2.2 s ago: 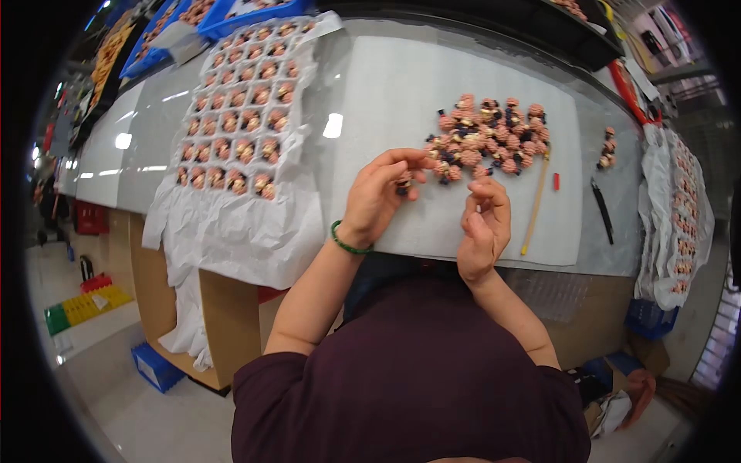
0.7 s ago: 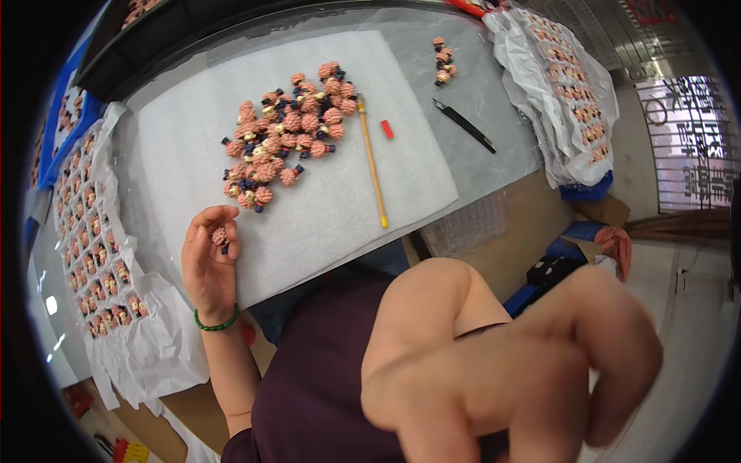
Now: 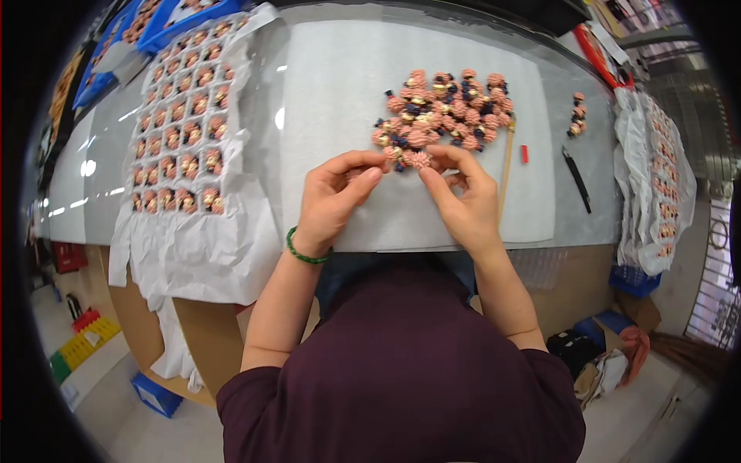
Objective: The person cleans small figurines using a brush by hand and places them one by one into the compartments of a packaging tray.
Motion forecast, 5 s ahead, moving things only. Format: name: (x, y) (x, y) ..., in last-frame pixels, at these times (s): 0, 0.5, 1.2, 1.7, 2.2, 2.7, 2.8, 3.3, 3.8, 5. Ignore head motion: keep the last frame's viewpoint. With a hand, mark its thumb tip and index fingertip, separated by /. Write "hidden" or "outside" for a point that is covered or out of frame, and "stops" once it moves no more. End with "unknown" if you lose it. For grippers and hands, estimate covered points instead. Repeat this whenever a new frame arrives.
small pink-haired figurine: (361, 179) (347, 180) (354, 179) (354, 179) (353, 180) (352, 180) (354, 179) (352, 179) (364, 172) (115, 262)
small pink-haired figurine: (423, 161) (388, 176) (391, 177) (388, 168) (387, 167) (392, 171) (393, 170) (393, 176) (395, 181) (414, 187)
left hand: (375, 170)/(384, 158) (372, 164)/(381, 163) (378, 174)/(385, 158) (370, 163)/(386, 151) (369, 162)/(385, 153) (379, 171)/(390, 156) (380, 173)/(390, 156) (377, 177)/(386, 158) (374, 174)/(379, 141) (132, 240)/(119, 234)
right hand: (429, 168)/(431, 150) (400, 185)/(398, 169) (401, 193)/(417, 162) (406, 181)/(401, 165) (405, 182)/(398, 167) (412, 179)/(405, 165) (410, 180)/(406, 165) (398, 194)/(411, 164) (404, 187)/(411, 162) (425, 175)/(404, 173)

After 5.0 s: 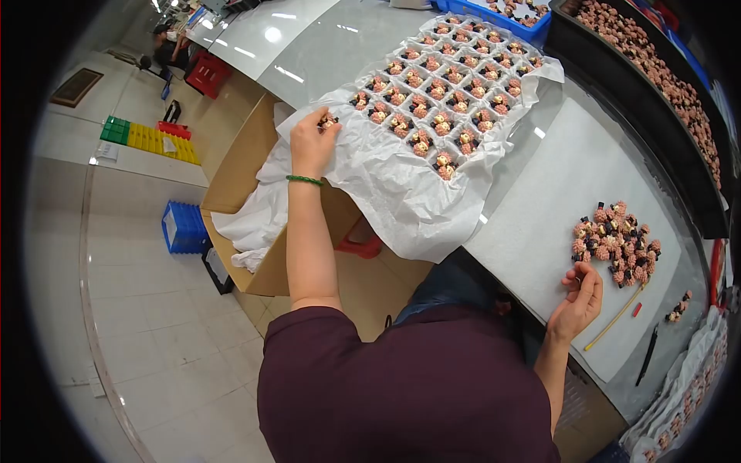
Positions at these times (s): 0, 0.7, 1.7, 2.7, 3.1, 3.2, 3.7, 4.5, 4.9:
small pink-haired figurine: (326, 120) hidden (374, 126) stops
small pink-haired figurine: (577, 278) (574, 285) (583, 255) (578, 259) (578, 257) (578, 258) (571, 250) (559, 235) (558, 237)
left hand: (338, 121)/(327, 105) (357, 125)/(342, 109) (580, 254)/(592, 245) (572, 252)/(581, 245) (572, 255)/(585, 245) (572, 256)/(584, 247) (572, 228)/(581, 216) (573, 244)/(581, 238) (571, 254)/(578, 242)
right hand: (594, 275)/(582, 264) (592, 274)/(583, 262) (590, 273)/(591, 260) (573, 274)/(594, 264) (570, 276)/(597, 265) (569, 276)/(596, 267) (585, 250)/(599, 230) unknown

